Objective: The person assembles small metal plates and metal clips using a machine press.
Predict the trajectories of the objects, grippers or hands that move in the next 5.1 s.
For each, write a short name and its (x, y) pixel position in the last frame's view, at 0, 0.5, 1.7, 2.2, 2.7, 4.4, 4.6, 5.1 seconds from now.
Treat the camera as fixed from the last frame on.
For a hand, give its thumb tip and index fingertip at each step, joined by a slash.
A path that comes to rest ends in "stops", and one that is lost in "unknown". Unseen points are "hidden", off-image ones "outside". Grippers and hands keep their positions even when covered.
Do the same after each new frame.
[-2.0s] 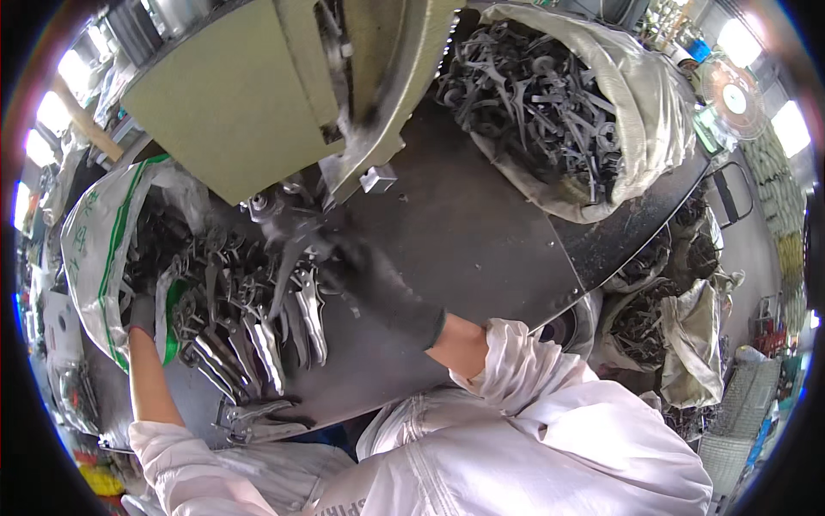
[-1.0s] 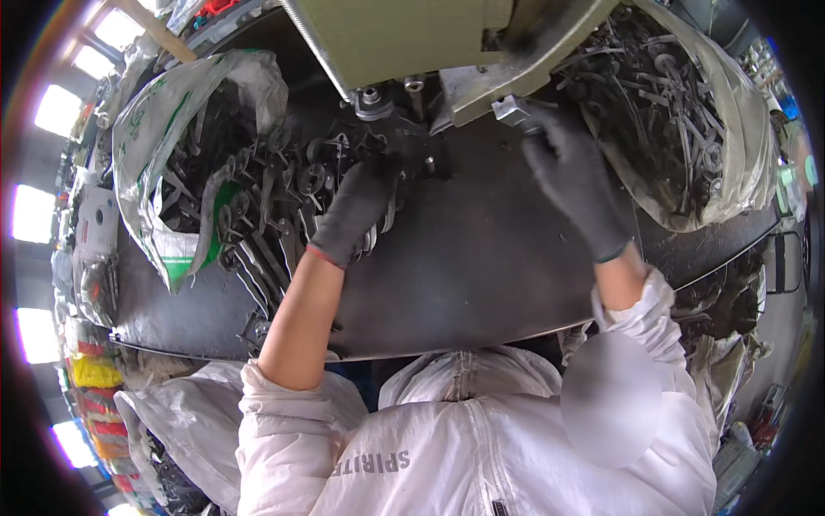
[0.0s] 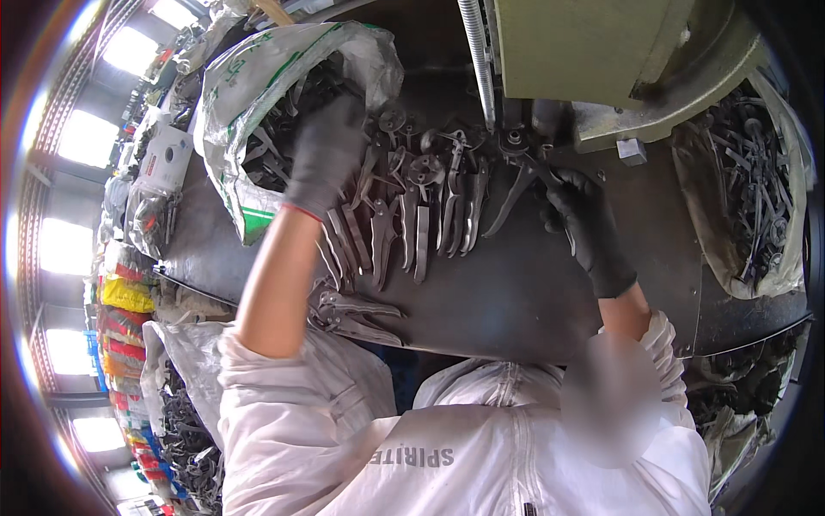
bunch of metal handle assemblies: (406, 200) (406, 200) (406, 200) (406, 200) (406, 200) (349, 186) (352, 178) (337, 165)
metal lever plate: hidden hidden (480, 154) (504, 159) (512, 188) hidden hidden hidden
metal handle frame with disc: hidden hidden (591, 167) (544, 169) (545, 173) hidden hidden hidden
left hand: (363, 113)/(357, 115) (276, 146)/(259, 138) (481, 173)/(475, 155) (488, 203)/(500, 181) (475, 165)/(484, 157) (338, 231)/(303, 219) (346, 215)/(333, 208) (335, 215)/(356, 197)
right hand: (552, 185)/(543, 177) (544, 197)/(535, 187) (587, 157)/(584, 147) (540, 182)/(538, 167) (547, 189)/(545, 171) (465, 141)/(456, 130) (442, 147)/(432, 139) (464, 140)/(445, 131)

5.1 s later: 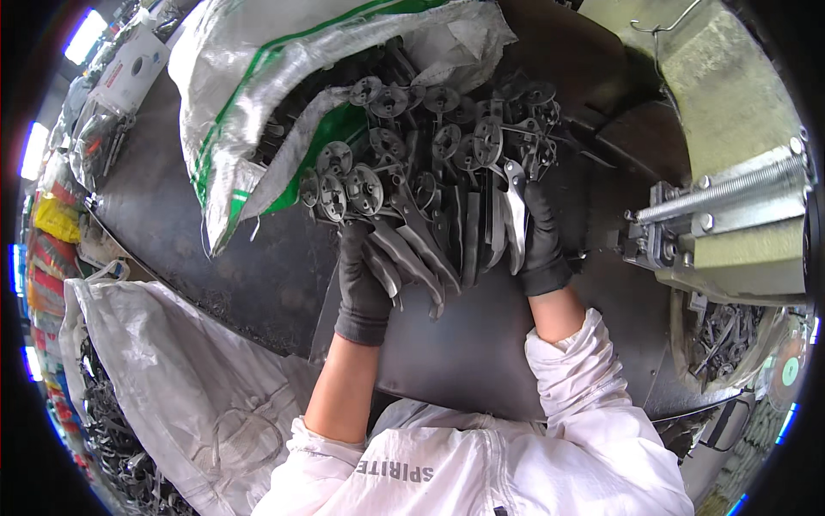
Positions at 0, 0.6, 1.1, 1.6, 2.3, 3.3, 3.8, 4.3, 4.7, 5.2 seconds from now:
white woven sack with green stripes: (316, 90) (316, 90) (316, 90) (323, 80) (332, 65) (345, 87) stops
bunch of metal handle assemblies: (425, 187) (418, 167) (426, 287) hidden hidden hidden hidden hidden hidden hidden
metal lever plate: hidden hidden hidden hidden hidden hidden (478, 189) (553, 213) (531, 240) (525, 252)
metal handle frame with disc: hidden hidden hidden hidden hidden (637, 281) (666, 307) (650, 291) (626, 283) (633, 294)
left hand: (353, 223)/(379, 202) (362, 180)/(373, 161) (371, 336)/(392, 293) (134, 445)/(116, 438) (368, 87)/(352, 72) (440, 137)/(416, 93) (519, 241)/(514, 210) (575, 242)/(570, 249) (467, 181)/(459, 149) (399, 188)/(386, 150)
right hand: (530, 187)/(505, 163) (499, 181)/(464, 167) (508, 302)/(473, 270) unknown

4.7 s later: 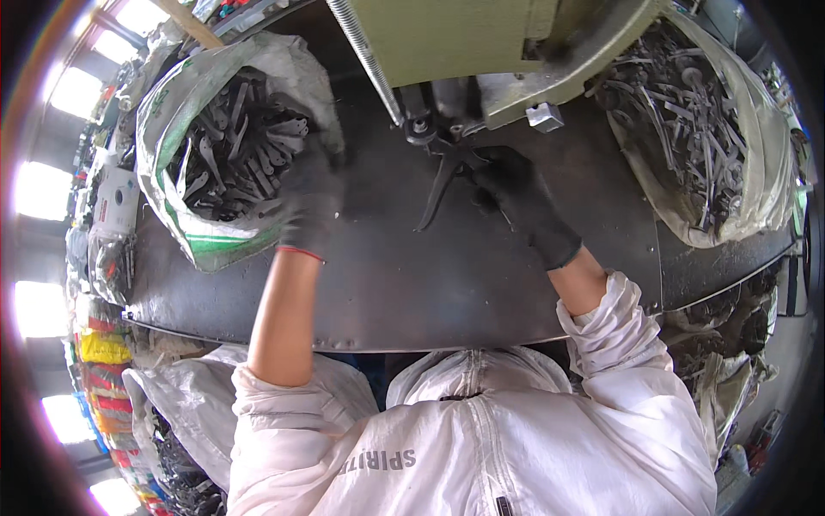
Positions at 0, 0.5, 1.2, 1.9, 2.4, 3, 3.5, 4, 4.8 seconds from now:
metal lever plate: (441, 181) (434, 193) (436, 244) (436, 244) (436, 244) (436, 244) hidden hidden hidden
metal handle frame with disc: (474, 161) (473, 166) (408, 260) stops
metal lever plate: hidden hidden (437, 183) (430, 157) (429, 144) (432, 188) (448, 205) hidden hidden
metal handle frame with disc: hidden hidden hidden (496, 145) (460, 153) (467, 157) (471, 170) hidden hidden
metal lever plate: hidden hidden hidden hidden hidden hidden (396, 187) (416, 187) (438, 157)
left hand: (347, 164)/(332, 144) (293, 197)/(275, 177) (438, 187)/(444, 185) (426, 169)/(431, 167) (427, 190)/(433, 178) (278, 191)/(271, 183) (384, 218)/(387, 194) (427, 214)/(425, 203) (433, 179)/(442, 174)
right hand: (474, 173)/(470, 157) (472, 177)/(467, 165) (565, 143)/(573, 129) (496, 147)/(488, 137) (468, 170)/(462, 152) (474, 172)/(472, 153) (476, 185)/(471, 170) (535, 100)/(537, 85) (470, 181)/(464, 158)

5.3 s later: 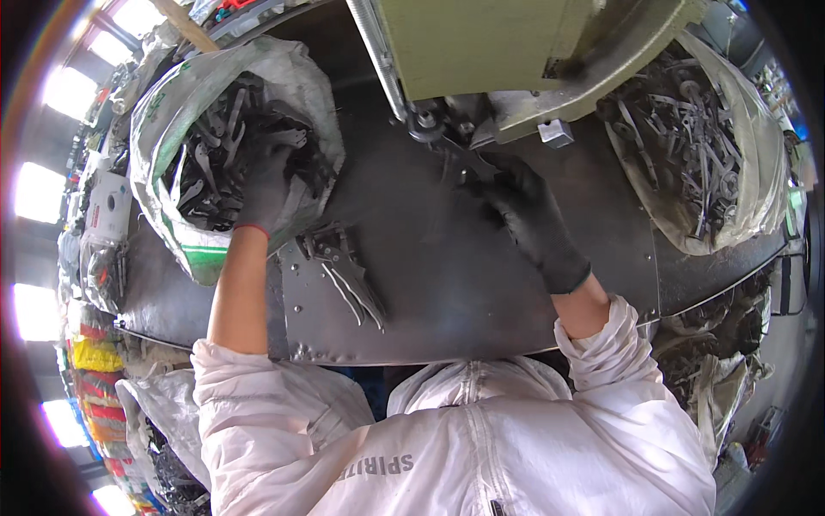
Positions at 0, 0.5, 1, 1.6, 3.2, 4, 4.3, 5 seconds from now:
metal lever plate: (450, 174) (446, 218) (417, 245) (417, 245) (417, 245) (417, 245) hidden hidden
metal handle frame with disc: (480, 165) (481, 182) (447, 209) (400, 246) (400, 246) (400, 246) hidden hidden
metal lever plate: hidden (412, 200) (416, 192) (432, 173) (442, 200) (450, 211) (411, 261) (411, 261)
metal handle frame with disc: hidden hidden (634, 127) (617, 153) (475, 177) (471, 181) hidden hidden
metal lever plate: hidden hidden hidden hidden hidden hidden (412, 211) (434, 171)
left hand: (278, 165)/(286, 140) (387, 204)/(387, 176) (402, 213)/(401, 197) (420, 181)/(424, 188) (279, 139)/(275, 128) (298, 129)/(286, 113) (406, 229)/(401, 201) (447, 205)/(438, 183)
right hand: (484, 189)/(482, 163) (480, 205)/(477, 184) (644, 128)/(634, 134) (598, 183)/(602, 172) (480, 189)/(477, 177) (474, 201)/(472, 184) (568, 159)/(573, 140) (517, 154)/(511, 134)

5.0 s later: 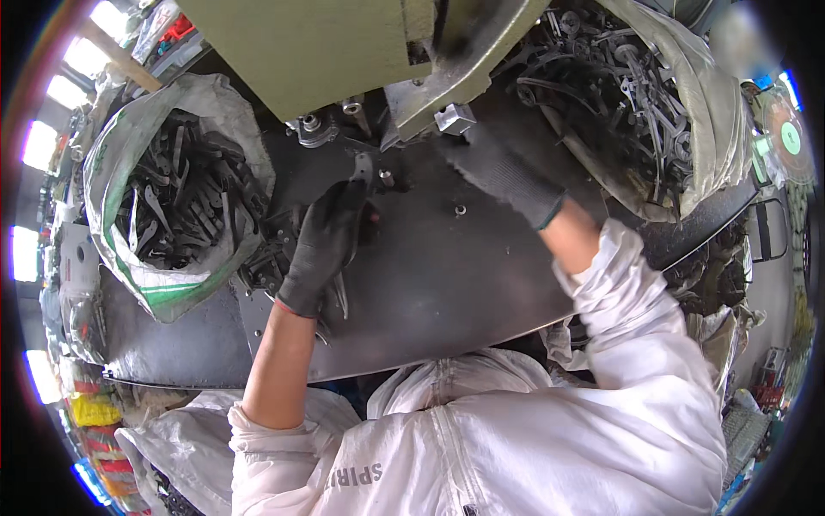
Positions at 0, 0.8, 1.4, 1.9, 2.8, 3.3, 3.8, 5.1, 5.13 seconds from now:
metal lever plate: (360, 178) (378, 201) (391, 213) (362, 295) stops
metal handle frame with disc: (451, 148) (399, 172) (412, 180) (341, 306) stops
metal lever plate: hidden hidden (289, 185) (377, 206) (361, 169) (364, 200) (382, 212) (328, 311) (328, 311)
metal handle frame with disc: hidden hidden hidden hidden (400, 172) (405, 170) (415, 184) hidden hidden
left hand: (378, 210)/(368, 189) (252, 176)/(255, 164) (280, 197)/(273, 174) (378, 234)/(377, 209) (361, 213)/(376, 196) (230, 204)/(217, 193) (263, 208)/(258, 209) (349, 243)/(355, 217) (352, 233)/(357, 212)
right hand: (447, 145)/(439, 126) (416, 175)/(409, 167) (415, 193)/(411, 190) (508, 82)/(510, 80) (399, 184)/(393, 158) (416, 187)/(409, 164) (421, 199)/(416, 178) (570, 114)/(574, 103) (569, 111)/(569, 101)

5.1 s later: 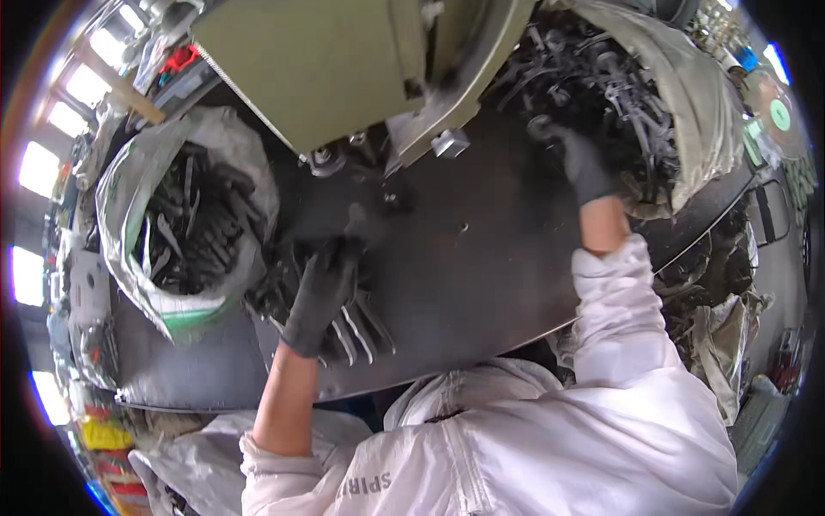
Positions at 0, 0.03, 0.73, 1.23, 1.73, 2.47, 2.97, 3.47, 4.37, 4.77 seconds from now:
metal lever plate: (355, 226) (359, 222) (365, 202) (359, 196) (350, 239) (376, 235) (358, 265) (340, 295) stops
metal handle frame with disc: (544, 129) (546, 129) (403, 192) (399, 193) (399, 202) (404, 205) (372, 193) (359, 214) (338, 253) (338, 253)
metal lever plate: hidden hidden hidden hidden hidden (233, 271) (400, 213) (343, 213) (381, 232) (397, 240)
metal handle frame with disc: hidden hidden (494, 158) (494, 158) (494, 158) (494, 158) (494, 158) (464, 163) (393, 202) (402, 204)
left hand: (355, 272)/(358, 248) (356, 263)/(360, 243) (365, 217)/(384, 215) (372, 219)/(388, 212) (353, 223)/(353, 215) (239, 238)/(246, 251) (387, 233)/(401, 230) (348, 237)/(352, 228) (249, 205)/(237, 201) (248, 212)/(233, 204)
right hand: (548, 127)/(552, 116) (547, 125)/(547, 115) (403, 209)/(399, 190) (408, 206)/(404, 186) (407, 214)/(400, 196) (413, 219)/(407, 202) (409, 222)/(402, 210) (455, 173)/(448, 163) (401, 202)/(401, 199) (405, 212)/(406, 215)

